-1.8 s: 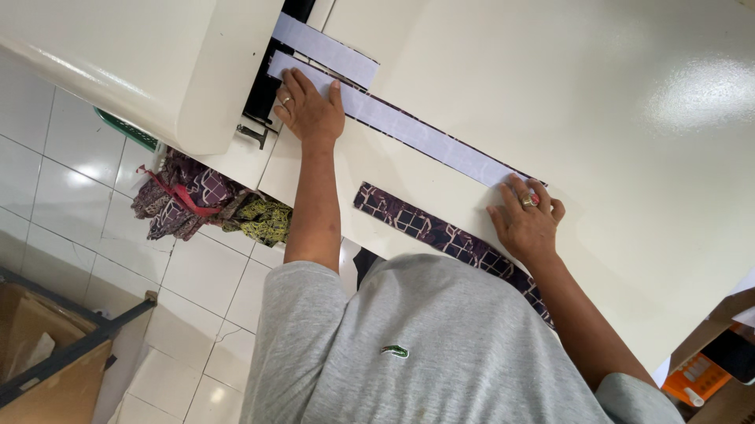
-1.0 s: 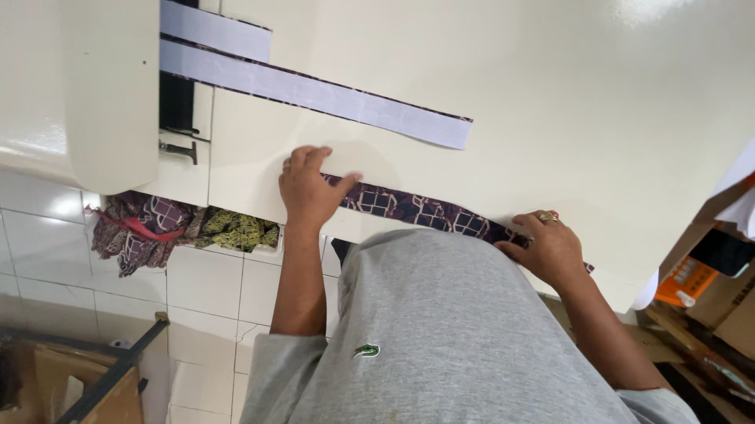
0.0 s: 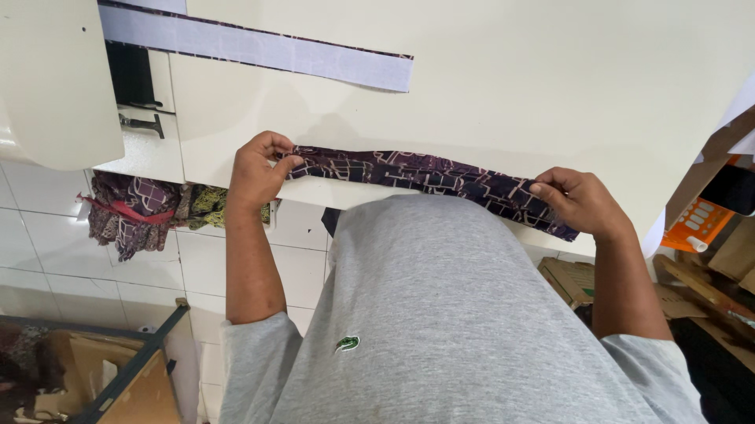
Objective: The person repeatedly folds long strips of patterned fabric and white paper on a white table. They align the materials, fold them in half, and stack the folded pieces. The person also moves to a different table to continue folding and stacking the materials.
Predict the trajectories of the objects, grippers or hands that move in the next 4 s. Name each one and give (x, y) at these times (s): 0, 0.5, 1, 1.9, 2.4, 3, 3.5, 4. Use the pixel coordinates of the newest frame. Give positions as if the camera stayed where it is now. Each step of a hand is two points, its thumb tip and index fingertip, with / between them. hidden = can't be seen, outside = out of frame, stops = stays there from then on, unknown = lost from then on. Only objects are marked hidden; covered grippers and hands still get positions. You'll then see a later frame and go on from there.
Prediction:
purple patterned fabric strip: (419, 166) (431, 131) (470, 14) stops
white interfacing strip: hidden hidden hidden (718, 107) outside (455, 126) (472, 17) (474, 19)
left hand: (300, 158)/(291, 151) (259, 85)/(254, 88) (343, 15)/outside (333, 74)/(299, 37) (508, 150)/(491, 41) (285, 116)/(275, 108) outside outside
right hand: (533, 189)/(535, 190) (614, 150)/(612, 149) (580, 77)/(617, 43) (681, 150)/(689, 149) (691, 151)/(693, 130) (631, 142)/(629, 132) (651, 44)/(647, 45) (644, 45)/(647, 51)

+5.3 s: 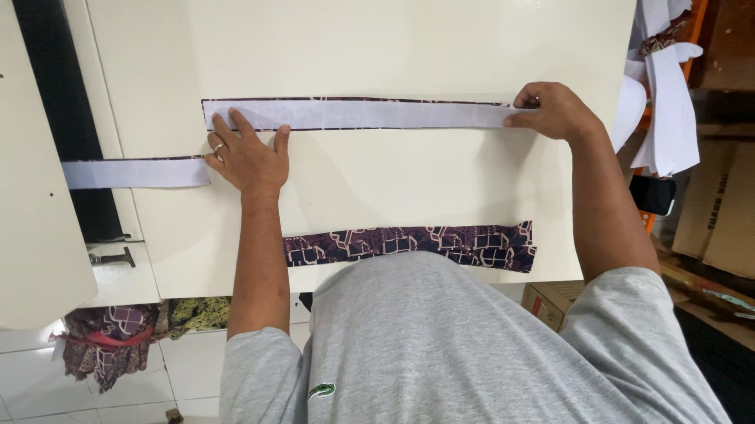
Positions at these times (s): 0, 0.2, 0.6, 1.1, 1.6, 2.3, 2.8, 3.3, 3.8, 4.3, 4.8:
purple patterned fabric strip: (368, 113) (371, 114) (367, 110) (280, 84) (220, 84) (190, 82) (170, 101) stops
white interfacing strip: (368, 114) (371, 114) (363, 110) (262, 85) (205, 84) (168, 79) (175, 105) stops
purple patterned fabric strip: (399, 239) (399, 239) (399, 239) (399, 239) (399, 239) (399, 239) (399, 239) (396, 239) (372, 235) (377, 178) (373, 176)
left hand: (285, 128)/(231, 113) (285, 128)/(231, 114) (287, 123)/(226, 114) (200, 87)/(139, 95) (127, 76)/(76, 98) (271, 129)/(209, 122) (301, 223)/(264, 203) (271, 249)/(256, 246) (238, 241)/(236, 242) (274, 203)/(234, 187) (280, 202)/(247, 187)
right hand: (506, 123)/(518, 110) (513, 117)/(524, 109) (511, 106)/(518, 105) (433, 72)/(446, 70) (372, 72)/(385, 62) (363, 76)/(373, 58) (416, 148)/(427, 141) (461, 237)/(460, 231) (496, 233)/(494, 223) (609, 162)/(613, 166) (602, 184)/(604, 180)

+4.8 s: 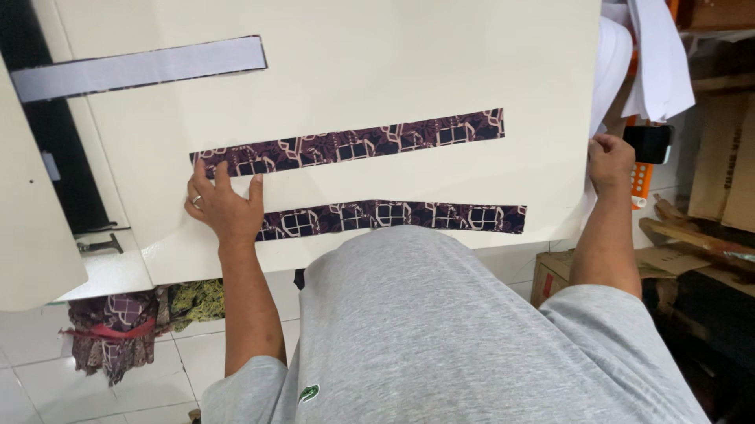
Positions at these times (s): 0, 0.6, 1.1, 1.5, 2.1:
white interfacing strip: (603, 94) (448, 142) (356, 207) (344, 148) (359, 144)
left hand: (259, 180)/(224, 167) (408, 230)/(379, 169) (237, 255)/(226, 249) (202, 172)/(194, 165) (210, 170)/(201, 172)
right hand: (592, 139)/(594, 135) (489, 185)/(481, 173) (491, 181)/(487, 175) (486, 119)/(488, 118) (492, 121)/(503, 113)

